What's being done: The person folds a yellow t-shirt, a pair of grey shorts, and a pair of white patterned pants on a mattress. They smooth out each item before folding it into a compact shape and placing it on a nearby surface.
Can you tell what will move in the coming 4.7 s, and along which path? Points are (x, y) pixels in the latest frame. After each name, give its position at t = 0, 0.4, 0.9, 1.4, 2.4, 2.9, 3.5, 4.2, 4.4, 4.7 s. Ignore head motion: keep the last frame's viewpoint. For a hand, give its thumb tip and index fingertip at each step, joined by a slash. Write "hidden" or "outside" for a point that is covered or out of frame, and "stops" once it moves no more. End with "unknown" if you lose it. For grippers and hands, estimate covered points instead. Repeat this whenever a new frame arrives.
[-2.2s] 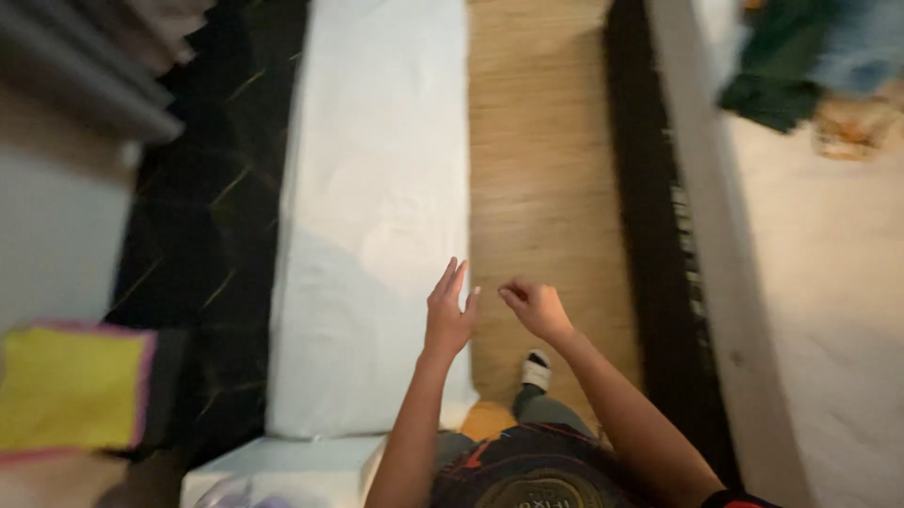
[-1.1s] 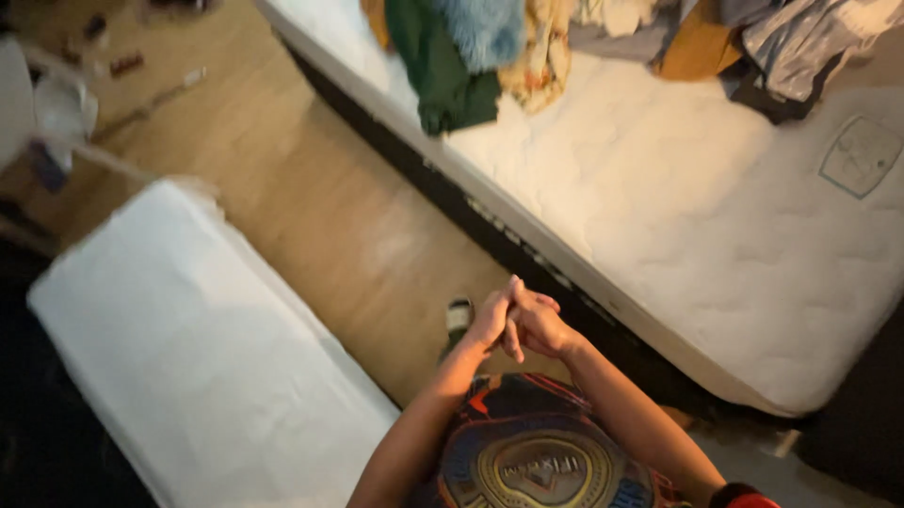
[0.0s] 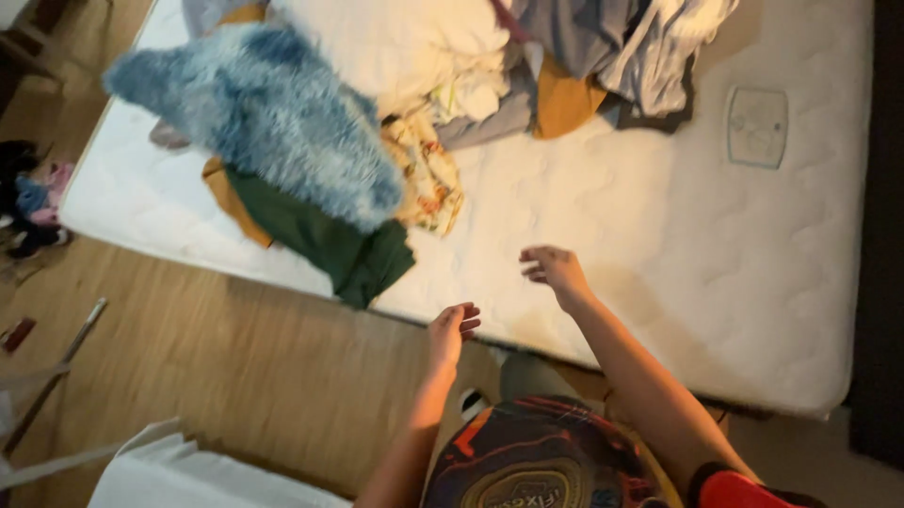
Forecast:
grey shorts: (579, 31) (590, 11) (609, 46) (576, 196) (519, 138) (586, 250) (576, 229) (579, 206) (577, 214) (582, 223)
left hand: (460, 311)/(470, 309) (483, 261)/(490, 259) (467, 233)/(480, 234) (476, 252)/(476, 253) (282, 201)/(307, 175) (424, 311)/(429, 324) (484, 214)/(481, 206) (516, 149)/(499, 139) (541, 153)/(525, 154) (566, 164)/(558, 166)
right hand: (532, 253)/(524, 257) (565, 106)/(585, 87) (540, 139)/(531, 149) (573, 245)/(572, 245) (724, 63)/(718, 64) (706, 345)/(704, 351) (625, 206)/(630, 193) (610, 123)/(629, 115) (589, 144)/(607, 141) (582, 165)/(589, 170)

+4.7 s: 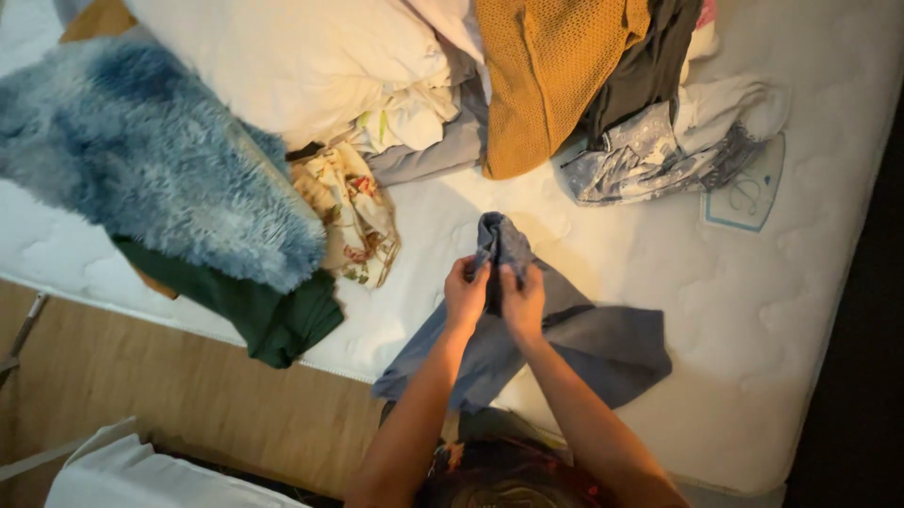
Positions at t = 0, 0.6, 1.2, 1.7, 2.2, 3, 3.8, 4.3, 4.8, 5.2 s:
grey shorts: (516, 317) (528, 333) (517, 276) (506, 284) (502, 292) (510, 342) (456, 385) (370, 392) (295, 437) (221, 465)
left hand: (486, 263)/(480, 262) (421, 309)/(424, 294) (454, 206)/(459, 196) (443, 208)/(436, 202) (431, 217)/(419, 220) (468, 298)/(470, 270) (462, 385)/(464, 358) (318, 444)/(354, 443) outside outside
right hand: (501, 267)/(512, 268) (628, 270)/(629, 243) (551, 185)/(539, 176) (530, 193)/(539, 178) (540, 200)/(563, 183) (484, 301)/(500, 281) (478, 392)/(490, 363) (431, 439)/(423, 407) (404, 458)/(401, 429) outside/(390, 495)

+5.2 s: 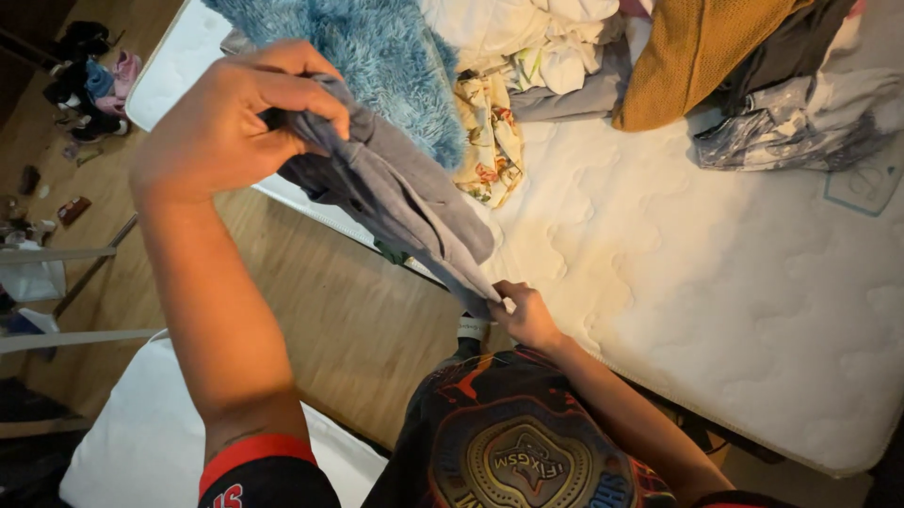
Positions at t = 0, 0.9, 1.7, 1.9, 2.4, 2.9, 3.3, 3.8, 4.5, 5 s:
grey shorts: (395, 190) (363, 213) (476, 199) (543, 180) (643, 207) (680, 180) (640, 219) (653, 218) stops
left hand: (314, 143)/(343, 134) (254, 182)/(296, 176) (349, 175)/(352, 146) (403, 162)/(404, 122) (518, 139)/(525, 117) (526, 187)/(535, 175) (516, 222)/(520, 220) (598, 224)/(606, 189) (582, 251)/(589, 222) (573, 248)/(585, 230)
right hand: (494, 307)/(490, 292) (491, 279)/(480, 273) (648, 222)/(644, 226) (725, 218)/(727, 215) (800, 238)/(815, 220) (786, 300)/(794, 294) (722, 328)/(732, 328) (714, 302)/(718, 313) (751, 219)/(766, 222) (772, 211)/(780, 221)

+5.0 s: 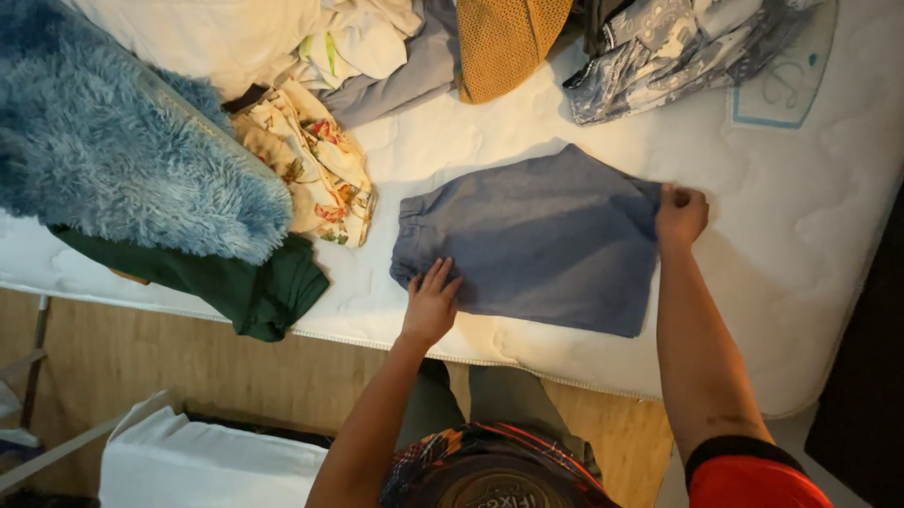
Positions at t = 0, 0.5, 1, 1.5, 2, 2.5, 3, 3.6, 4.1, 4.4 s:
grey shorts: (534, 243) (539, 272) (540, 286) (492, 267) (475, 277) (477, 270) (503, 264) (501, 276) stops
left hand: (452, 303)/(460, 278) (432, 298)/(435, 281) (469, 311)/(471, 295) (448, 281)/(462, 274) (431, 309)/(425, 271) (432, 290)/(418, 279) (386, 256)/(439, 253) (451, 305)/(426, 284) (414, 275)/(404, 283) (442, 312)/(395, 285)
right hand: (663, 189)/(672, 198) (626, 297)/(640, 291) (613, 318)/(631, 283) (442, 330)/(444, 272) (519, 293)/(535, 271) (503, 279)/(519, 250) (497, 344)/(467, 326) (545, 309)/(573, 294) (556, 304)/(587, 293) (555, 306)/(591, 282)

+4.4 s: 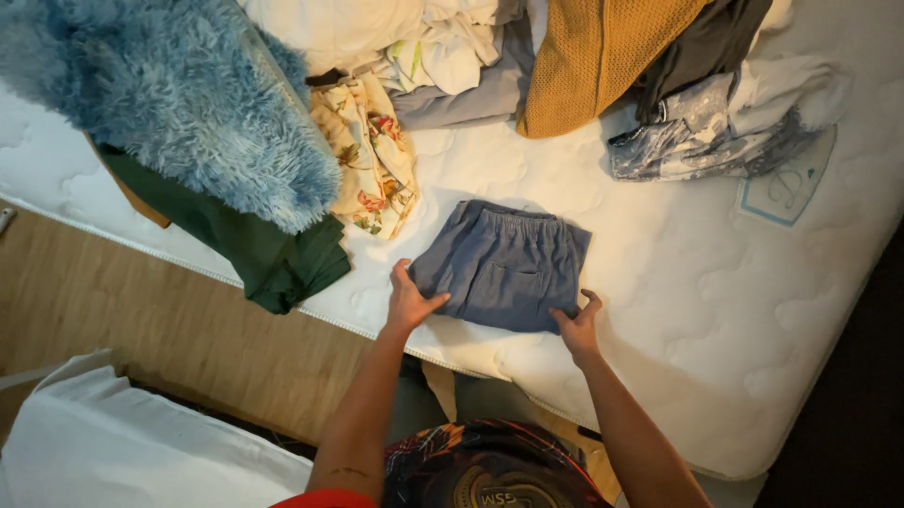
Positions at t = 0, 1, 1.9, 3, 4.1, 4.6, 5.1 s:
grey shorts: (504, 267) (376, 361) outside outside outside outside outside
left hand: (447, 293)/(405, 260) (329, 420)/(310, 398) outside outside outside outside outside
right hand: (550, 308)/(583, 292) (444, 333)/(428, 303) outside outside outside outside outside

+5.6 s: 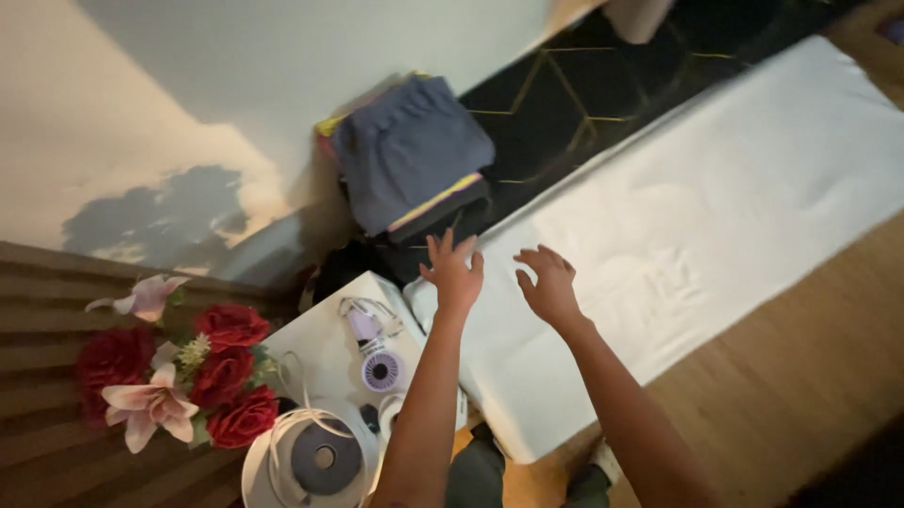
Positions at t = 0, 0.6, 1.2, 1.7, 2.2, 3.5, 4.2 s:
left hand: (479, 258)/(476, 241) (668, 371)/(667, 371) outside outside outside outside outside
right hand: (518, 276)/(513, 260) (686, 409)/(685, 404) outside outside outside outside outside

